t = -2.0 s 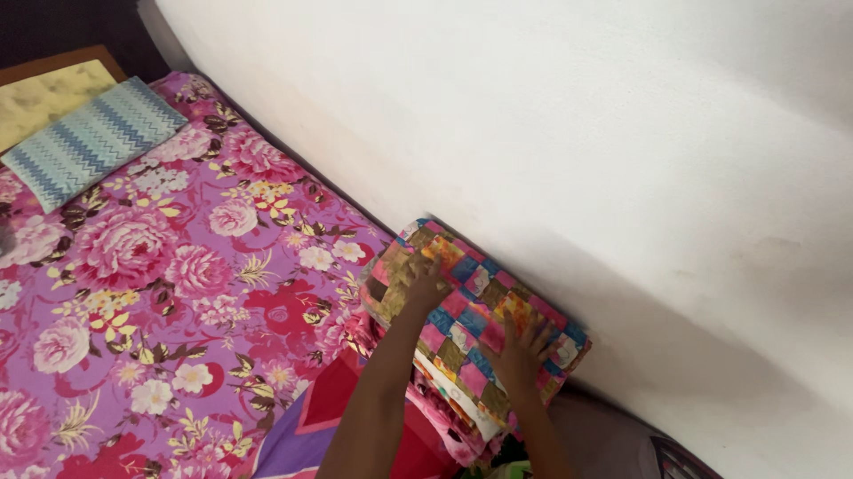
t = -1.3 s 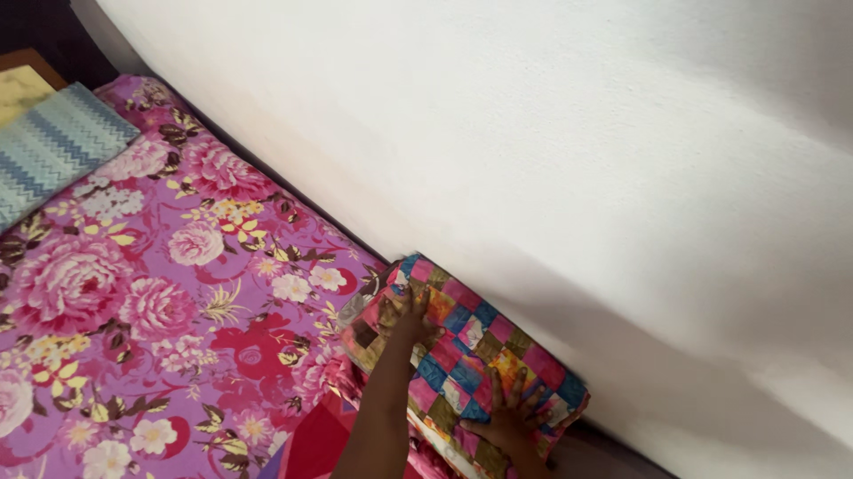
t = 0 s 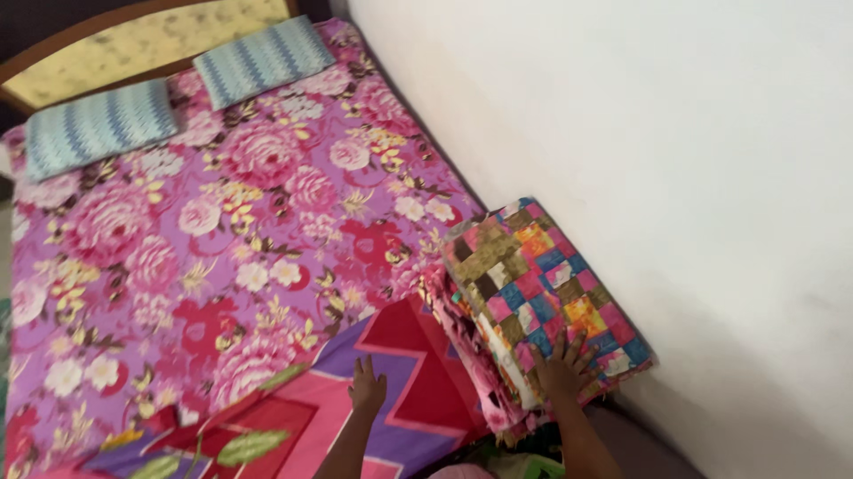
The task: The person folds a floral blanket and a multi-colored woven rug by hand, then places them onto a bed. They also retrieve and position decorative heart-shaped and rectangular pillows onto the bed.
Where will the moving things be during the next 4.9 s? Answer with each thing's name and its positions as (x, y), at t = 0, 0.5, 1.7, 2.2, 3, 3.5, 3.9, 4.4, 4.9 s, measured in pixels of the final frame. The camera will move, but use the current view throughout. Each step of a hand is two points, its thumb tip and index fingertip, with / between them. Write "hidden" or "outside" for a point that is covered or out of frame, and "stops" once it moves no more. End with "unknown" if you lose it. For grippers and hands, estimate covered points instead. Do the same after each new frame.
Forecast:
left hand: (387, 369)/(366, 346) (318, 425)/(301, 407) outside outside outside outside outside outside outside
right hand: (525, 342)/(565, 318) (466, 402)/(490, 378) outside outside outside outside outside outside outside

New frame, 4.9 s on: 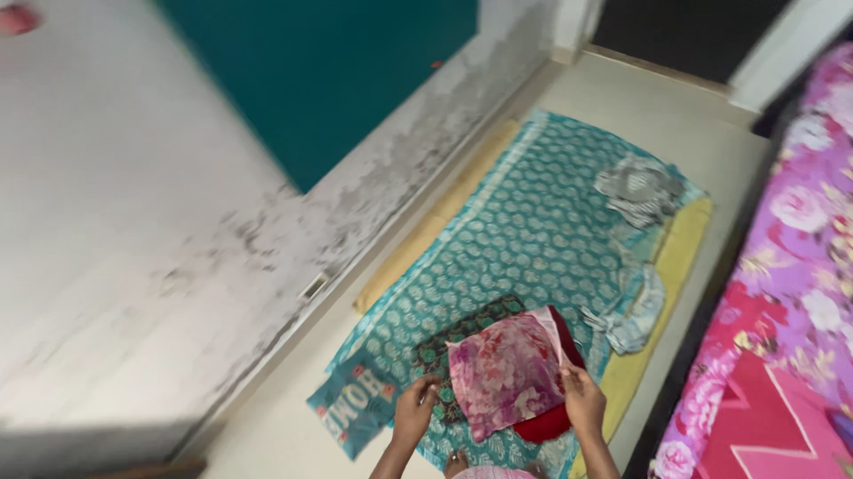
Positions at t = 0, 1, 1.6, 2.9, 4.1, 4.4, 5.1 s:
pink floral pillow: (507, 373) (513, 370) (504, 357) (605, 340) (671, 429) outside outside
left hand: (433, 389)/(436, 380) (479, 342)/(485, 331) (472, 340)/(478, 331) (554, 316)/(564, 311) (589, 294)/(629, 295) (613, 400)/(659, 426) outside
right hand: (561, 364)/(562, 360) (541, 345)/(571, 331) (529, 328)/(536, 330) (698, 323)/(704, 316) outside outside unknown

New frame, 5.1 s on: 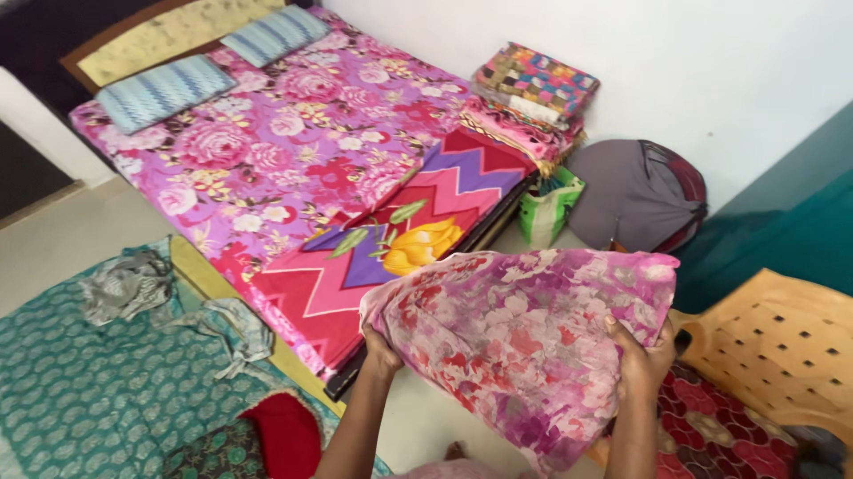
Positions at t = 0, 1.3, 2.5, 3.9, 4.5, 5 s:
pink floral pillow: (522, 339) (495, 194) (477, 136) hidden hidden hidden
left hand: (369, 306)/(402, 292) (422, 168)/(422, 165) (428, 141)/(423, 140) (347, 383)/(337, 385) (301, 472)/(291, 478) outside
right hand: (609, 317)/(636, 301) (559, 167)/(570, 165) (505, 141)/(507, 142) (345, 256)/(339, 255) (260, 312)/(254, 313) (194, 344)/(189, 344)

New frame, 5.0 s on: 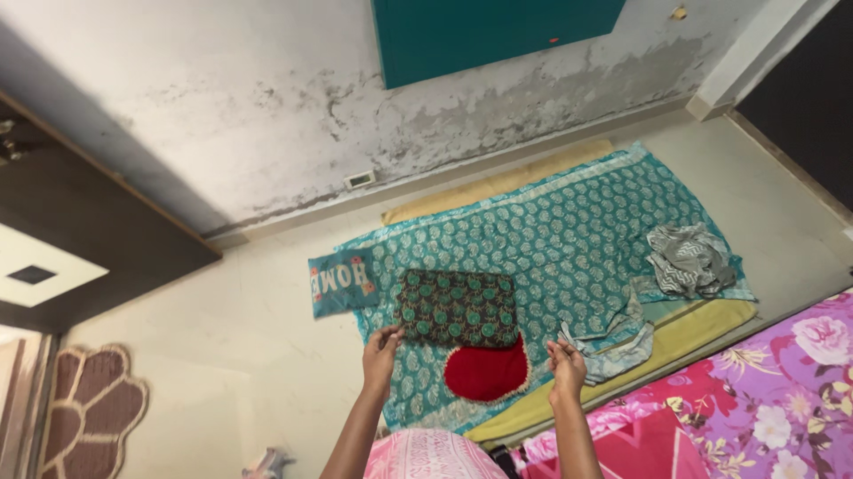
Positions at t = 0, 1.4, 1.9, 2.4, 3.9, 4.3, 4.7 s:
dark pillow with green flowers: (457, 307) (457, 307) (460, 314) (458, 310) (520, 299) (504, 340) (511, 420)
left hand: (394, 334)/(396, 326) (439, 285)/(443, 284) (422, 296)/(425, 294) (416, 291)/(419, 288) (459, 241)/(451, 230) (477, 260)/(498, 245) (502, 315)/(520, 314)
right hand: (557, 339)/(559, 334) (500, 333)/(515, 339) (522, 325)/(539, 358) (489, 317)/(501, 348) (538, 343)/(567, 332) (533, 416)/(559, 402) outside

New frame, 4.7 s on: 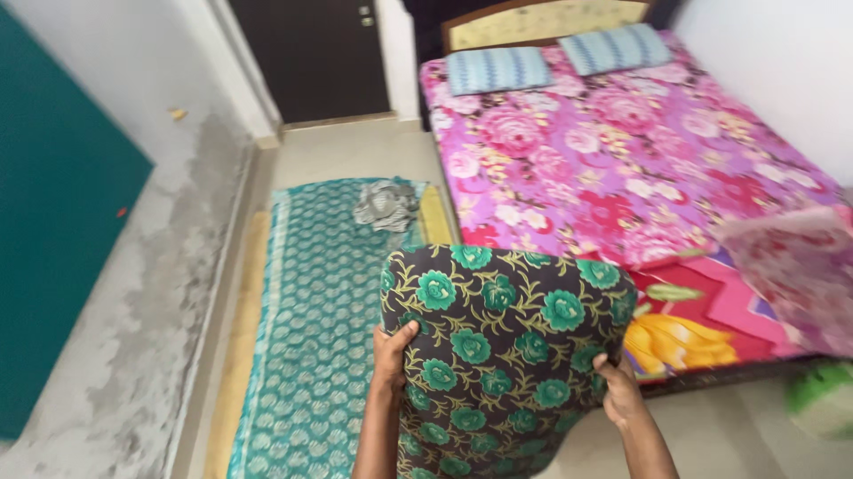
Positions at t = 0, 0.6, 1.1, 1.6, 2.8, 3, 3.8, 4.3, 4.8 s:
dark pillow with green flowers: (500, 353) (674, 316) (829, 354) outside outside outside outside stops
left hand: (415, 324)/(415, 311) (580, 309)/(588, 289) (712, 302)/(721, 293) (764, 263)/(750, 267) (837, 225)/(819, 217) (852, 228)/(837, 229) (790, 270)/(776, 270) (723, 314)/(708, 311) (640, 454)/(621, 449)
right hand: (597, 355)/(597, 328) (749, 422)/(748, 417) outside outside outside outside outside (824, 278)/(817, 278) (719, 333)/(709, 327)

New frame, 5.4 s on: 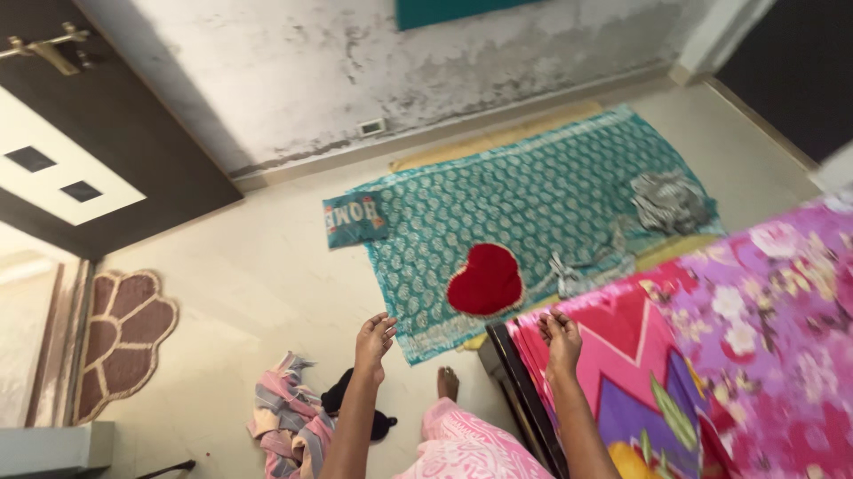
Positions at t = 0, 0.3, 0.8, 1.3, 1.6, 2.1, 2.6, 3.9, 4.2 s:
teal HOME cushion: (355, 218) (355, 218) (355, 218) (355, 218) (355, 218) (355, 218) (349, 211) (432, 186) (429, 176)
red heart-shaped cushion: (485, 281) (485, 281) (485, 281) (485, 281) (485, 281) (485, 281) (485, 281) (494, 264) (500, 220)
left hand: (385, 321)/(387, 315) (371, 285)/(371, 280) (362, 236)/(364, 234) (351, 192)/(356, 194) (358, 199)/(363, 202) (365, 218)/(373, 228) (355, 214)/(368, 212) (433, 199)/(434, 196) (431, 192)/(432, 189)
right hand: (551, 317)/(552, 310) (532, 260)/(531, 255) (512, 218)/(512, 214) (453, 200)/(456, 199) (429, 202)/(431, 202) (420, 211)/(422, 211) (426, 207)/(428, 207) (487, 257)/(491, 260) (501, 229)/(504, 230)

